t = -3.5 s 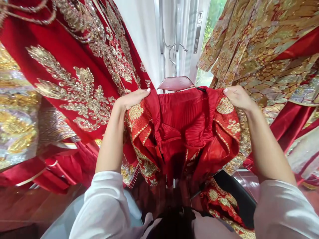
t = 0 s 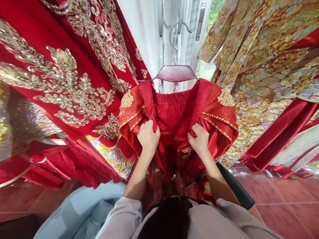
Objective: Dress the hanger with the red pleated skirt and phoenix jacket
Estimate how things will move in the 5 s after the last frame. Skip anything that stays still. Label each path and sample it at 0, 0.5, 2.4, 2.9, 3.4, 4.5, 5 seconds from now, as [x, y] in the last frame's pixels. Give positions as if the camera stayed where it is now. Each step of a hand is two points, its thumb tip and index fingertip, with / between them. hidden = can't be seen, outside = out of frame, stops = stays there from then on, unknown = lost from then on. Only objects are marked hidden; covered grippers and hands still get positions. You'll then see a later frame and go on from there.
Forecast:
red pleated skirt: [177, 125] [179, 125] [179, 121] [182, 118] [181, 116] [180, 117] [180, 120]
left hand: [158, 125]/[157, 127] [165, 137]/[168, 136] unknown
right hand: [191, 133]/[195, 137] [182, 136]/[181, 140] [175, 140]/[175, 145] [187, 157]/[189, 151] [176, 165]/[176, 168] [171, 154]/[171, 157] [173, 147]/[173, 151]

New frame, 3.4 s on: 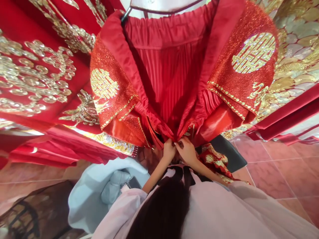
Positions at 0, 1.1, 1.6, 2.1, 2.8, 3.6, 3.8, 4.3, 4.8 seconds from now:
red pleated skirt: [180, 86] [179, 89] [180, 93] [179, 90] [180, 94] [179, 98] [180, 95] [178, 94] [177, 95]
left hand: [174, 144]/[174, 144] [172, 138]/[171, 141] [172, 130]/[170, 130] [173, 127]/[175, 129] [175, 130]/[176, 133] [169, 132]/[170, 133] [163, 128]/[168, 126] [164, 125]/[169, 129] [165, 132]/[170, 135]
right hand: [177, 142]/[177, 145] [171, 133]/[170, 136] [172, 126]/[172, 130] [173, 112]/[172, 117] [174, 116]/[172, 108] [171, 133]/[172, 136] [171, 132]/[170, 133] [172, 114]/[178, 118] [185, 130]/[187, 139]

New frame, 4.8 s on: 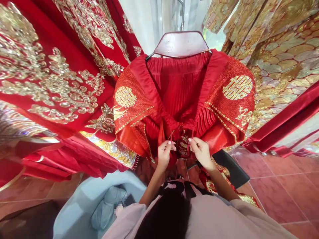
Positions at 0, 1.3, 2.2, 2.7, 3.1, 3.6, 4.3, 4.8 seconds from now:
left hand: [172, 142]/[175, 145] [142, 137]/[144, 134] [171, 131]/[172, 140] [172, 135]/[161, 120] [178, 134]/[160, 124] [177, 138]/[170, 130] [141, 139]/[139, 136] [181, 136]/[181, 136]
right hand: [190, 140]/[192, 149] [180, 140]/[180, 143] [176, 142]/[176, 145] [177, 143]/[177, 146] [178, 144]/[178, 145] [179, 145]/[179, 145] [178, 143]/[179, 146] [180, 142]/[180, 143]

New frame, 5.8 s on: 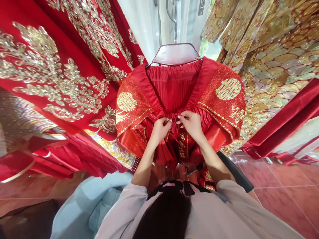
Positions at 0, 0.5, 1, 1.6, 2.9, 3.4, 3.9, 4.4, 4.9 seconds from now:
red pleated skirt: [179, 114] [179, 117] [178, 118] [176, 120] [176, 121] [177, 120] [178, 117] [177, 120] [178, 120]
left hand: [173, 120]/[170, 127] [174, 111]/[160, 121] [136, 75]/[122, 91] [169, 105]/[170, 99] [176, 111]/[167, 110] [176, 112]/[174, 115] [167, 107]/[162, 114] [145, 87]/[136, 93] [151, 84]/[150, 85]
right hand: [177, 115]/[179, 119] [175, 112]/[192, 122] [216, 78]/[231, 92] [182, 102]/[187, 94] [185, 104]/[185, 104] [187, 111]/[186, 117] [177, 98]/[192, 107] [199, 88]/[199, 92] [187, 103]/[186, 106]

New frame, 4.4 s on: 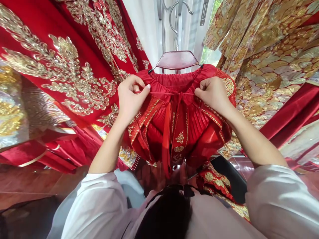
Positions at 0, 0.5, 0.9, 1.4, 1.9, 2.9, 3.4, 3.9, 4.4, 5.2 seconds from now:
red pleated skirt: [177, 121] [179, 120] [180, 120] [179, 120] [179, 120] [178, 118] [176, 109] [171, 104] stops
red and gold phoenix jacket: [218, 183] [218, 183] [218, 183] [218, 183] [218, 183] [218, 183] [218, 183] [218, 183] [222, 189] [189, 141]
left hand: [148, 88]/[140, 93] [153, 85]/[153, 87] [179, 100]/[176, 104] [175, 101]/[177, 103] [168, 98]/[167, 99] [149, 72]/[142, 82] [135, 72]/[130, 89] [206, 163]/[205, 161] [206, 176]/[207, 175] [155, 143]/[159, 139]
right hand: [197, 90]/[198, 94] [185, 103]/[185, 106] [180, 95]/[172, 94] [183, 97]/[179, 98] [190, 92]/[191, 94] [225, 77]/[216, 77] [232, 71]/[217, 76] [212, 159]/[211, 152] [211, 174]/[209, 160] [195, 142]/[202, 147]

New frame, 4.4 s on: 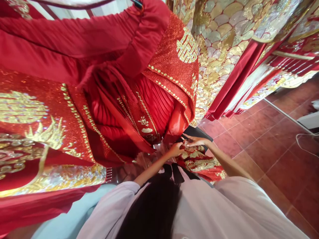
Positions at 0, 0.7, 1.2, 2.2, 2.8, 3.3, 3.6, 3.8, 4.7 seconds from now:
red pleated skirt: [112, 93] [112, 93] [112, 93] [112, 93] [112, 93] [112, 93] [112, 93] [112, 93] [162, 91]
red and gold phoenix jacket: [198, 159] [156, 164] hidden [46, 201] hidden [64, 161] hidden hidden [71, 160]
wooden hanger with metal hook: [85, 4] [85, 4] [85, 4] [85, 4] [85, 4] [85, 4] [85, 4] [85, 4] outside
left hand: [183, 150]/[184, 149] [111, 162]/[114, 158] unknown
right hand: [187, 147]/[182, 134] [167, 133]/[175, 136] [83, 151]/[134, 140] outside unknown

